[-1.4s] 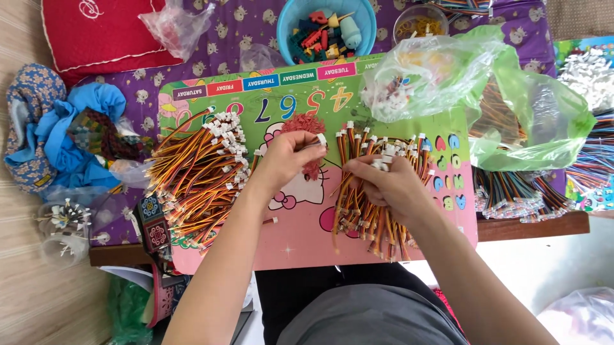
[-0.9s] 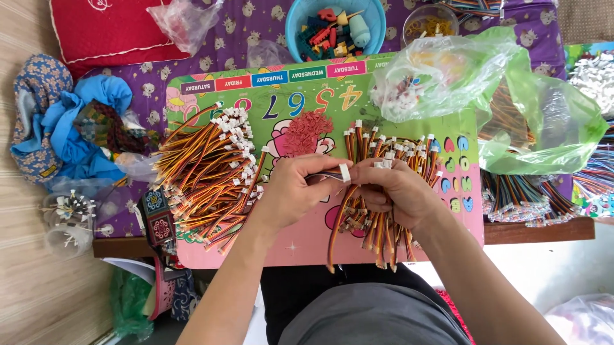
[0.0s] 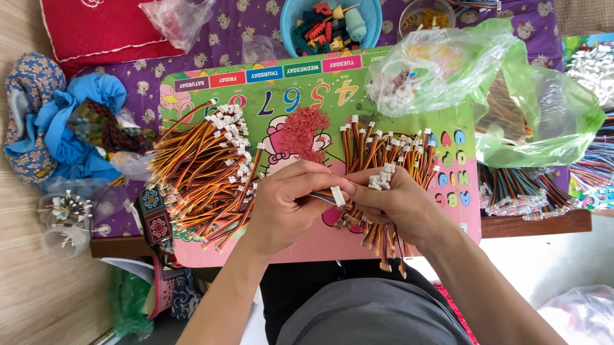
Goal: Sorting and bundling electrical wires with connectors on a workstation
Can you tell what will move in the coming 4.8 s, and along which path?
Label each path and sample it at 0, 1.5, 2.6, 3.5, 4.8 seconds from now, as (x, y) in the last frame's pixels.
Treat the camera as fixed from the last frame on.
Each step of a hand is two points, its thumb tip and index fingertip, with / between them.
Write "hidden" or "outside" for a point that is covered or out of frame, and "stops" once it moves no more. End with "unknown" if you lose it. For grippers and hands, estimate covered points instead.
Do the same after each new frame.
bunch of orange wires with white connectors: (385, 206) (465, 162) (428, 134) (436, 124) (428, 129)
short dark cable with wide white connector: (330, 196) (332, 143) hidden (382, 175) (385, 178)
left hand: (344, 195)/(348, 182) (322, 140)/(329, 137) (402, 186)/(367, 147) (393, 183)/(372, 167) (378, 185)/(376, 166)
right hand: (345, 189)/(338, 188) (441, 116)/(469, 129) (391, 145)/(390, 132) (393, 147)/(384, 136) (389, 134)/(391, 135)

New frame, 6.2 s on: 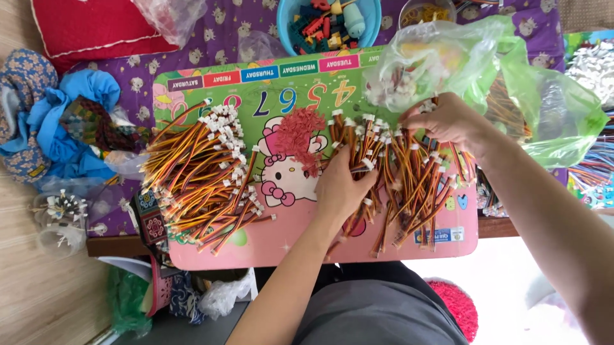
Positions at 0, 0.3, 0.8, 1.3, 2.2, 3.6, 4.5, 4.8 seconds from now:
bunch of orange wires with white connectors: (445, 129) (447, 132) (447, 136) (448, 132) (486, 141) (364, 243) (320, 284) (319, 281)
short dark cable with wide white connector: (363, 167) (375, 171) (355, 161) (333, 183) (331, 154) (299, 248) (245, 264) (256, 241)
left hand: (377, 174)/(358, 150) (389, 166)/(369, 142) (363, 168)/(365, 165) (356, 164)/(364, 168) (342, 161)/(349, 152) (312, 232)/(317, 223) (267, 250)/(271, 240) (255, 245)/(277, 227)
right hand: (406, 126)/(409, 124) (404, 125)/(406, 120) (428, 143)/(422, 136) (406, 129)/(394, 119) (445, 151)/(438, 140) (312, 229)/(322, 206) (287, 245)/(284, 239) (287, 240)/(281, 241)

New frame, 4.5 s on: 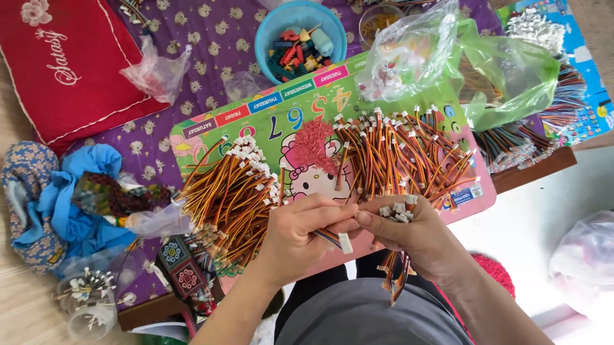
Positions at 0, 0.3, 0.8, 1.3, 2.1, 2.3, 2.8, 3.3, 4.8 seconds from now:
bunch of orange wires with white connectors: (399, 241) (397, 239) (439, 211) (455, 196) (428, 154) (432, 150) (429, 165) (415, 172) (454, 169)
short dark cable with wide white connector: (337, 240) (337, 220) (370, 185) (352, 145) (374, 187) (378, 190) (322, 167) (351, 160) (409, 183)
left hand: (349, 224)/(355, 211) (339, 223)/(349, 205) (393, 197)/(386, 180) (360, 154)/(351, 154) (378, 191)/(375, 185) (382, 192)/(379, 185) (318, 177)/(318, 168) (350, 170)/(355, 156) (441, 204)/(421, 158)
right hand: (360, 219)/(353, 217) (358, 215)/(351, 220) (407, 176)/(417, 189) (431, 166)/(426, 161) (394, 148)/(403, 152) (404, 143)/(413, 142) (403, 165)/(396, 168) (382, 162)/(379, 165) (414, 167)/(408, 171)

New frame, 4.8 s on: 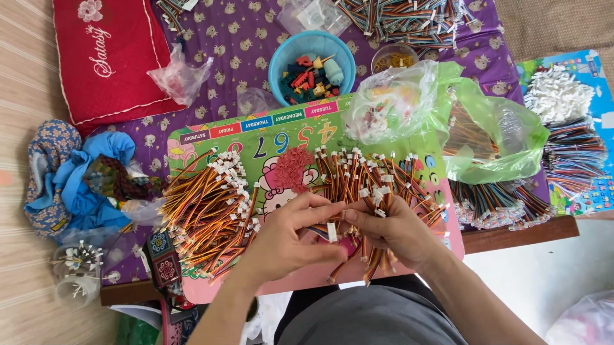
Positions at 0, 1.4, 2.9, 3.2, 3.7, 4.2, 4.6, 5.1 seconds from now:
bunch of orange wires with white connectors: (378, 225) (397, 236) (391, 254) (381, 243) (369, 228) (357, 222) (356, 216) (362, 221)
short dark cable with wide white connector: (325, 231) (323, 247) (281, 187) (286, 190) (277, 189) (295, 194) (311, 200) (317, 222)
left hand: (346, 258)/(344, 209) (325, 259)/(325, 255) (281, 194)/(282, 192) (287, 197)/(285, 195) (289, 204)/(286, 202) (300, 206)/(301, 210) (326, 207)/(325, 204) (320, 213)/(323, 207)
right hand: (341, 216)/(338, 218) (381, 241)/(387, 241) (382, 266)/(368, 255) (353, 253)/(355, 249) (338, 223)/(340, 222) (324, 213)/(326, 214) (329, 203)/(328, 204) (327, 209)/(327, 189)

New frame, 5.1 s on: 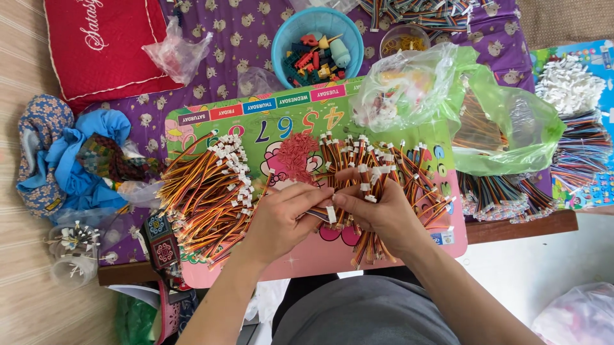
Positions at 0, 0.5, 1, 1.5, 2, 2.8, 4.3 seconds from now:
bunch of orange wires with white connectors: (370, 213) (370, 216) (372, 218) (433, 199) (420, 197) (393, 197) (368, 208)
short dark cable with wide white connector: (323, 213) (321, 223) (327, 212) (294, 182) (373, 220) (354, 202) (319, 203)
left hand: (327, 203)/(331, 197) (330, 216)/(336, 199) (330, 216)/(333, 200) (291, 189)/(291, 183) (374, 224)/(378, 209) (352, 207)/(356, 203) (319, 207)/(331, 189)
right hand: (334, 199)/(334, 177) (336, 202)/(328, 206) (332, 206)/(330, 209) (425, 158)/(429, 177) (405, 162)/(413, 178) (362, 179)/(363, 182) (335, 197)/(337, 187)

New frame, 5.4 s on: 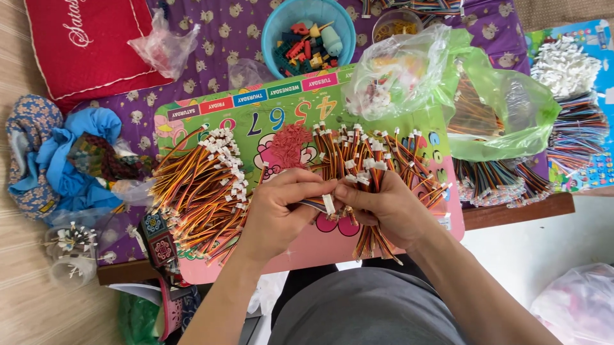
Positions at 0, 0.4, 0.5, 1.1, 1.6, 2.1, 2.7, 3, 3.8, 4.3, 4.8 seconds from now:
bunch of orange wires with white connectors: (369, 203) (371, 203) (370, 203) (413, 197) (471, 187) (449, 186) (358, 198) (364, 201) (371, 205) (424, 192) (484, 195)
short dark cable with wide white connector: (320, 203) (317, 193) (324, 199) (298, 180) (301, 174) (278, 173) (313, 181) (313, 192) (320, 197) (276, 172) (297, 179)
left hand: (321, 201)/(333, 184) (324, 206)/(329, 179) (327, 199)/(331, 182) (303, 188)/(300, 181) (308, 184)/(301, 179) (288, 178)/(290, 183) (316, 190)/(320, 181) (316, 196)/(321, 179) (322, 198)/(329, 181) (290, 183)/(281, 174) (291, 184)/(285, 179)
right hand: (335, 191)/(338, 194) (334, 193)/(340, 198) (329, 191)/(337, 196) (406, 164)/(419, 173) (438, 176)/(449, 188) (429, 195)/(448, 203) (322, 186)/(327, 189) (323, 197)/(324, 182) (333, 193)/(339, 202) (405, 165)/(410, 173) (456, 180)/(468, 194)

